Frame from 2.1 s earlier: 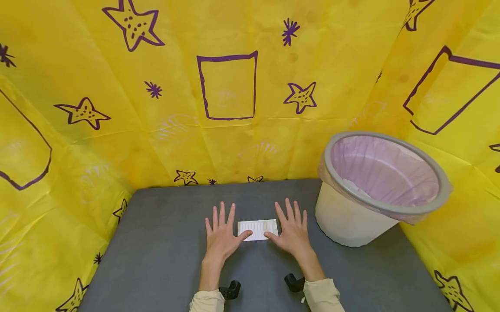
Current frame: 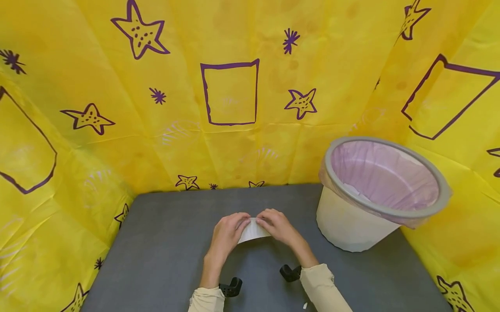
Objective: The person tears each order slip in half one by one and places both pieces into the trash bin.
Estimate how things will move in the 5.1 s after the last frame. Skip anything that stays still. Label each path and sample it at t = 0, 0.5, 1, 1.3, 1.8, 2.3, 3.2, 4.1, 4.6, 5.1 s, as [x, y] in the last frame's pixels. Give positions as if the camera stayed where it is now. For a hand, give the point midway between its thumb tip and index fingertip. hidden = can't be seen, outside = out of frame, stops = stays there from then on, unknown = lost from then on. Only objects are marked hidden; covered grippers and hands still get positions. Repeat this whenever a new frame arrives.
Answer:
smaller white order slip half: hidden hidden hidden hidden hidden hidden hidden [233, 227] [228, 221] [227, 203]
larger white order slip half: hidden hidden hidden hidden hidden hidden hidden [274, 230] [278, 223] [279, 208]
left hand: [247, 222] [250, 221] [252, 220] [252, 220] [250, 219] [249, 218] [243, 216] [232, 217] [227, 211] [226, 193]
right hand: [253, 223] [253, 221] [255, 218] [255, 218] [256, 218] [256, 218] [260, 217] [267, 219] [271, 213] [272, 197]

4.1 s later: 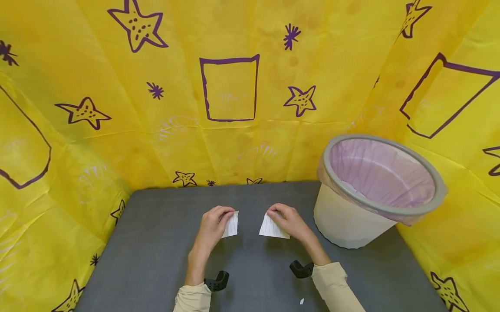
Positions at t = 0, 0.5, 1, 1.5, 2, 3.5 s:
smaller white order slip half: [231, 224] [227, 218] [226, 200] [227, 180] [238, 157] [348, 146]
larger white order slip half: [272, 227] [277, 220] [278, 206] [288, 192] [319, 172] [377, 162]
left hand: [231, 215] [226, 208] [225, 190] [226, 168] [240, 144] [355, 133]
right hand: [265, 216] [269, 210] [271, 195] [281, 181] [314, 158] [383, 153]

